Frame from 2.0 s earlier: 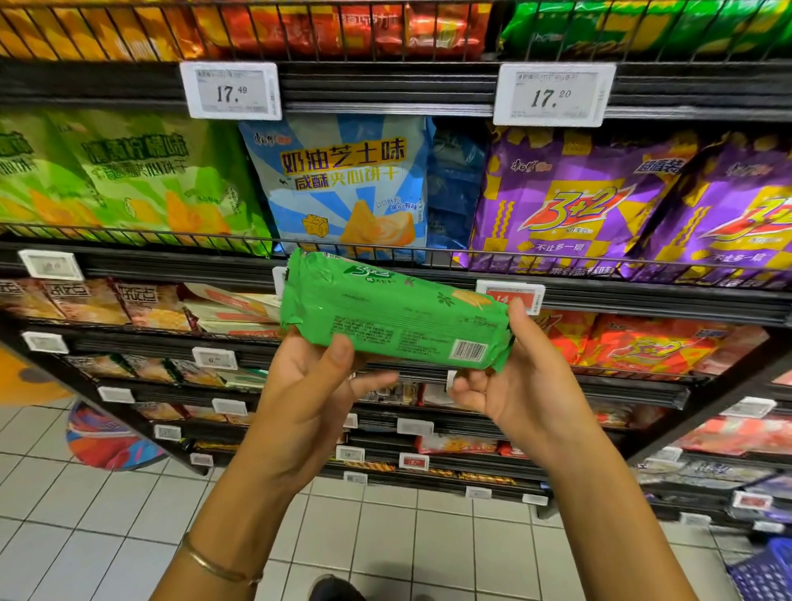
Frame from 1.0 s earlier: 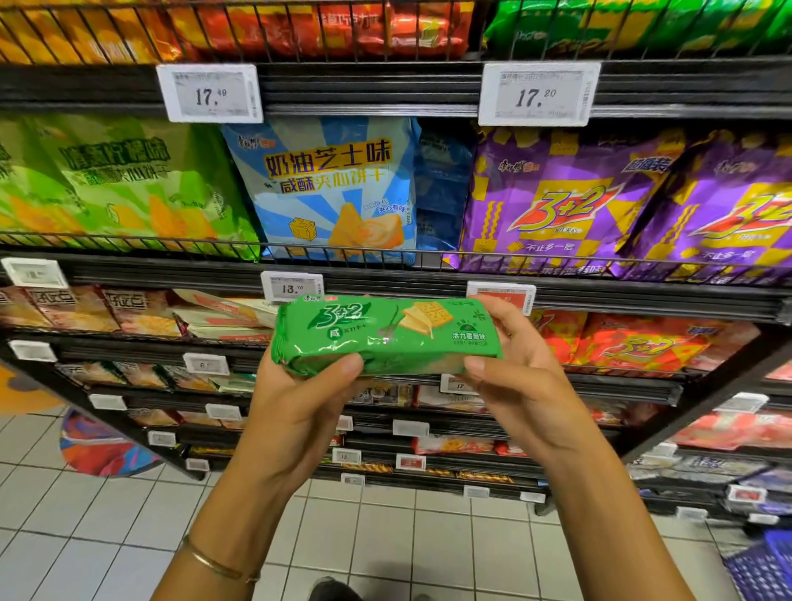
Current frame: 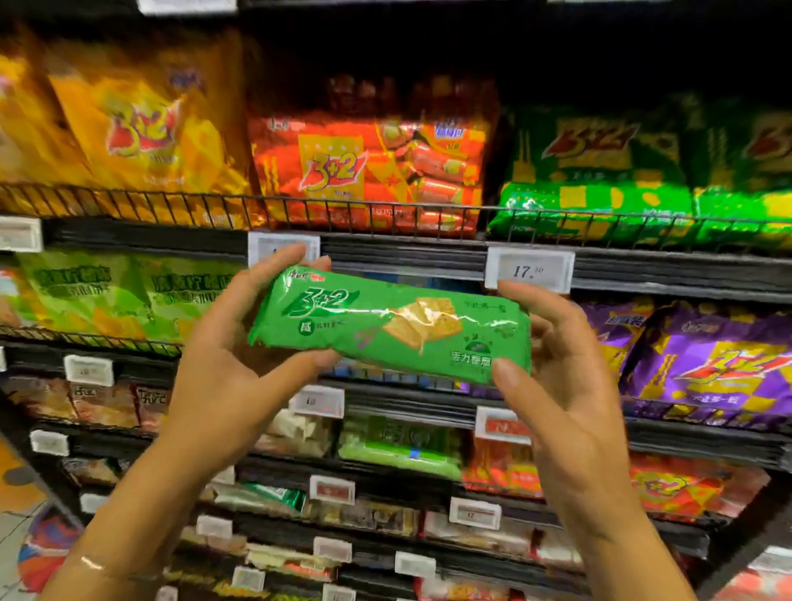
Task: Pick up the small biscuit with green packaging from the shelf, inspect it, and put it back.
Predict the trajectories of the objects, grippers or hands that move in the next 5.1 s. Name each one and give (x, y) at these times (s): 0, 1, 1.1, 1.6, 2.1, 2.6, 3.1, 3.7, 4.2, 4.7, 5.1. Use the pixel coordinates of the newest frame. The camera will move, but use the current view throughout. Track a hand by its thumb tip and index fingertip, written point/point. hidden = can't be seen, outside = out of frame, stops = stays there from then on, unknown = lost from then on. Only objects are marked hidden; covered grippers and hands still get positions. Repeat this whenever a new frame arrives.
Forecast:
light green 3+2 biscuit pack: (391, 325) outside outside outside outside outside outside hidden hidden hidden hidden
green and yellow 3+2 biscuit pack: hidden outside outside outside outside outside outside (629, 301) (528, 511) (519, 531) (498, 543)
left hand: (345, 351)/(305, 255) outside outside outside outside outside outside (562, 271)/(541, 255) (477, 536)/(449, 460) (424, 518)/(433, 501) (390, 531)/(406, 520)
right hand: (494, 357)/(502, 284) outside outside outside outside outside outside (734, 277)/(718, 247) (629, 512)/(584, 496) (659, 548)/(593, 524) (656, 566)/(577, 529)

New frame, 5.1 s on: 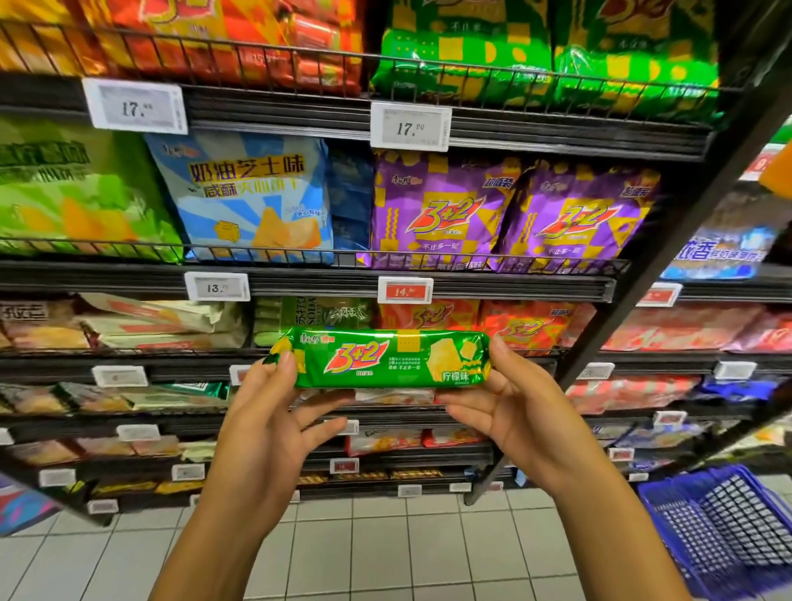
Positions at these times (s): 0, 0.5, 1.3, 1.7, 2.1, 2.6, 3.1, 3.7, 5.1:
green and yellow 3+2 biscuit pack: (384, 358) (377, 356) (390, 366) (389, 377) (388, 367) (396, 434) (370, 382) (386, 373) (376, 351)
left hand: (289, 360)/(306, 356) (318, 381)/(311, 347) (315, 357)/(333, 341) (356, 403)/(325, 332) (401, 413)/(355, 316) (410, 426)/(402, 391) (357, 379)/(384, 355) (382, 347)/(413, 355) (323, 328)/(353, 339)
right hand: (487, 338)/(448, 344) (472, 347)/(441, 356) (483, 346)/(444, 352) (452, 403)/(440, 344) (386, 422)/(358, 397) (405, 379)/(378, 360) (424, 360)/(391, 353) (427, 346)/(384, 346) (450, 345)/(411, 344)

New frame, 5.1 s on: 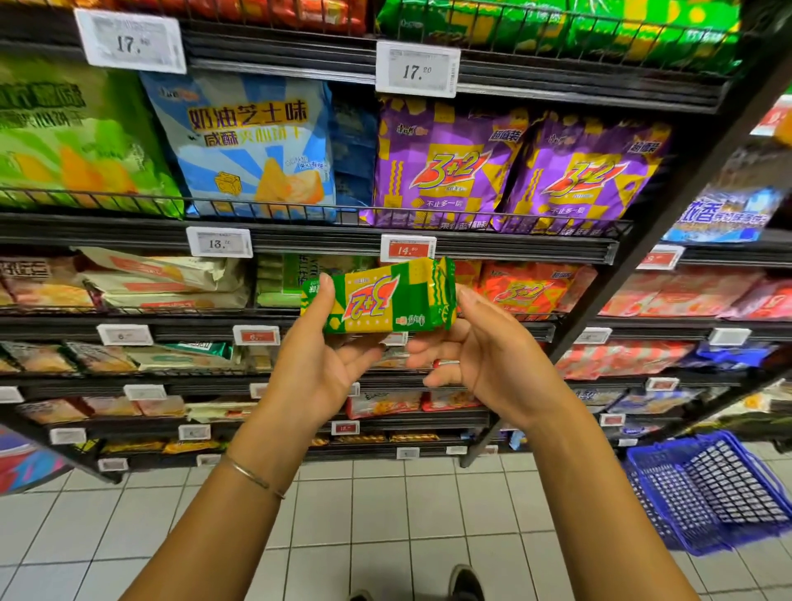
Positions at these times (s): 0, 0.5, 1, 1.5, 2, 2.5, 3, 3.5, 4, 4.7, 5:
green and yellow 3+2 biscuit pack: (381, 296) (422, 227) outside hidden hidden hidden hidden hidden hidden hidden hidden
green and yellow 3+2 biscuit pack: hidden hidden hidden hidden hidden hidden hidden hidden outside (437, 279) (414, 305)
left hand: (327, 277)/(356, 291) (413, 234)/(365, 182) outside outside outside outside outside outside outside (350, 268)/(372, 258) (315, 290)/(343, 271)
right hand: (454, 290)/(415, 292) (472, 277)/(427, 292) (620, 21)/(595, 24) outside outside outside outside outside outside/(676, 0) (522, 274)/(526, 274) (505, 287)/(516, 287)

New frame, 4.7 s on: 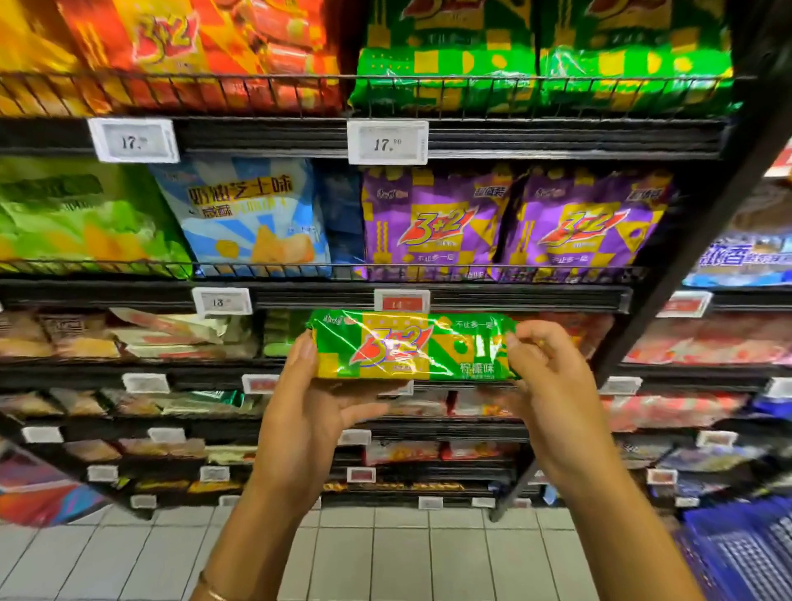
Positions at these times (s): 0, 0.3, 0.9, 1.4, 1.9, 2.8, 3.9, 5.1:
green and yellow 3+2 biscuit pack: (411, 346) (385, 374) (359, 392) (351, 395) (365, 389) (359, 401) (365, 409) (370, 412)
left hand: (313, 341)/(347, 324) (281, 362)/(318, 337) (282, 401)/(300, 332) (274, 399)/(292, 369) (258, 380)/(304, 367) (252, 390)/(287, 386) (259, 406)/(296, 390) (288, 399)/(300, 392)
right hand: (502, 339)/(507, 339) (478, 356)/(490, 357) (463, 366)/(462, 337) (444, 379)/(430, 380) (451, 388)/(443, 387) (443, 401)/(444, 407) (438, 417)/(446, 395) (448, 435)/(445, 397)

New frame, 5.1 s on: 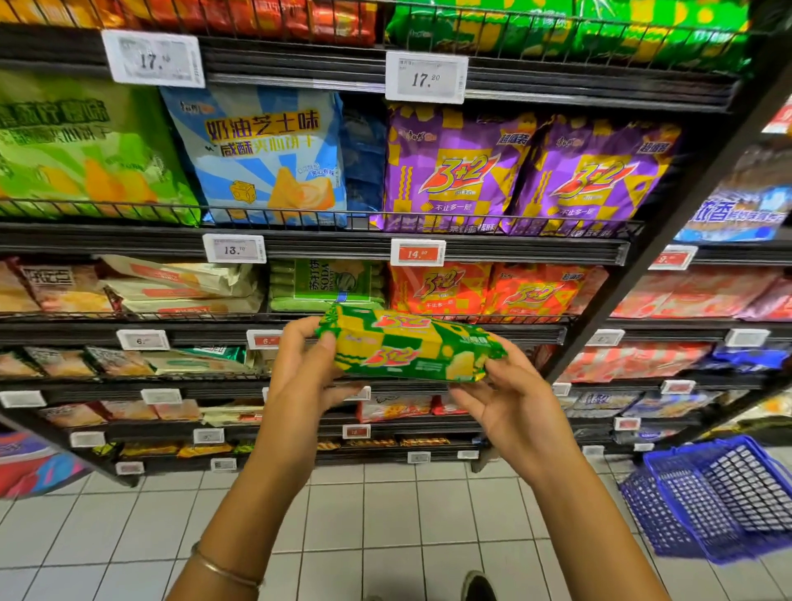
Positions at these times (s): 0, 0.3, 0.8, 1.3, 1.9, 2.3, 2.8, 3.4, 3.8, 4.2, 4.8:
green and yellow 3+2 biscuit pack: (406, 346) (405, 348) (387, 368) (376, 360) (395, 347) (416, 354) (427, 344) (417, 351) (407, 343) (397, 327) (425, 341)
left hand: (335, 330)/(342, 325) (317, 340)/(340, 341) (345, 370)/(365, 364) (311, 346)/(316, 334) (325, 337)/(316, 321) (319, 323)/(331, 334) (348, 327)/(342, 315) (319, 355)/(332, 356) (303, 331)/(316, 337) (284, 319)/(304, 324) (323, 343)/(336, 317)
right hand: (480, 365)/(471, 334) (478, 366)/(486, 331) (446, 359)/(443, 347) (448, 360)/(452, 366) (488, 332)/(490, 337) (507, 338)/(501, 343) (510, 343)/(501, 340) (510, 336)/(505, 339) (502, 331)/(503, 332) (502, 319)/(507, 320) (514, 320)/(502, 297)

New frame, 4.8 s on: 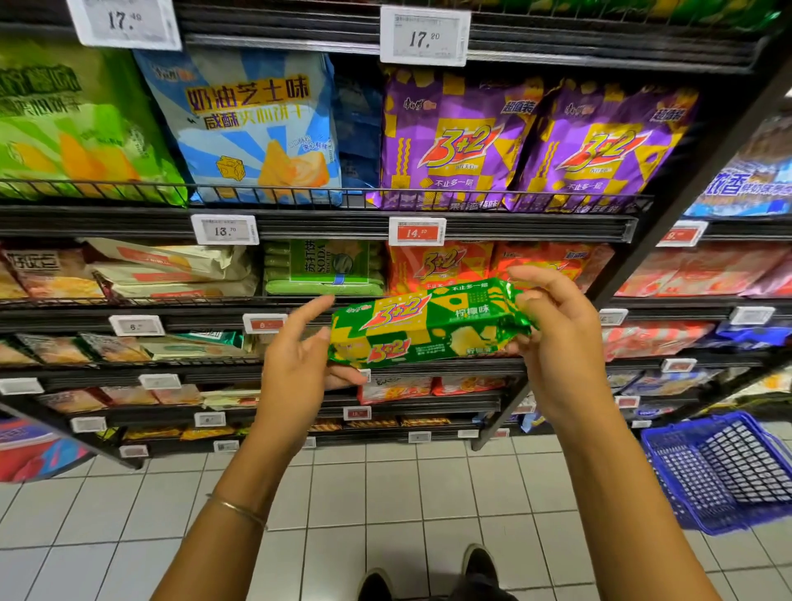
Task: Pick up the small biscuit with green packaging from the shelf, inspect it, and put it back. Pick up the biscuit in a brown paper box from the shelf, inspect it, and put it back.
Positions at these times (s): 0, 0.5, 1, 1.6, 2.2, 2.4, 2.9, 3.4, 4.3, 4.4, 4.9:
green and yellow 3+2 biscuit pack: (426, 323) (426, 323) (437, 324) (449, 319) (522, 249) (558, 231) (688, 81) outside outside outside outside
left hand: (320, 327)/(333, 300) (329, 330)/(352, 312) (337, 306)/(354, 298) (358, 319)/(371, 306) (454, 220)/(459, 211) (584, 202)/(536, 155) outside outside outside outside outside
right hand: (519, 301)/(506, 276) (523, 322)/(539, 322) (509, 317)/(499, 300) (525, 299)/(528, 295) (573, 268)/(557, 253) (555, 290)/(526, 278) (701, 155)/(634, 159) unknown

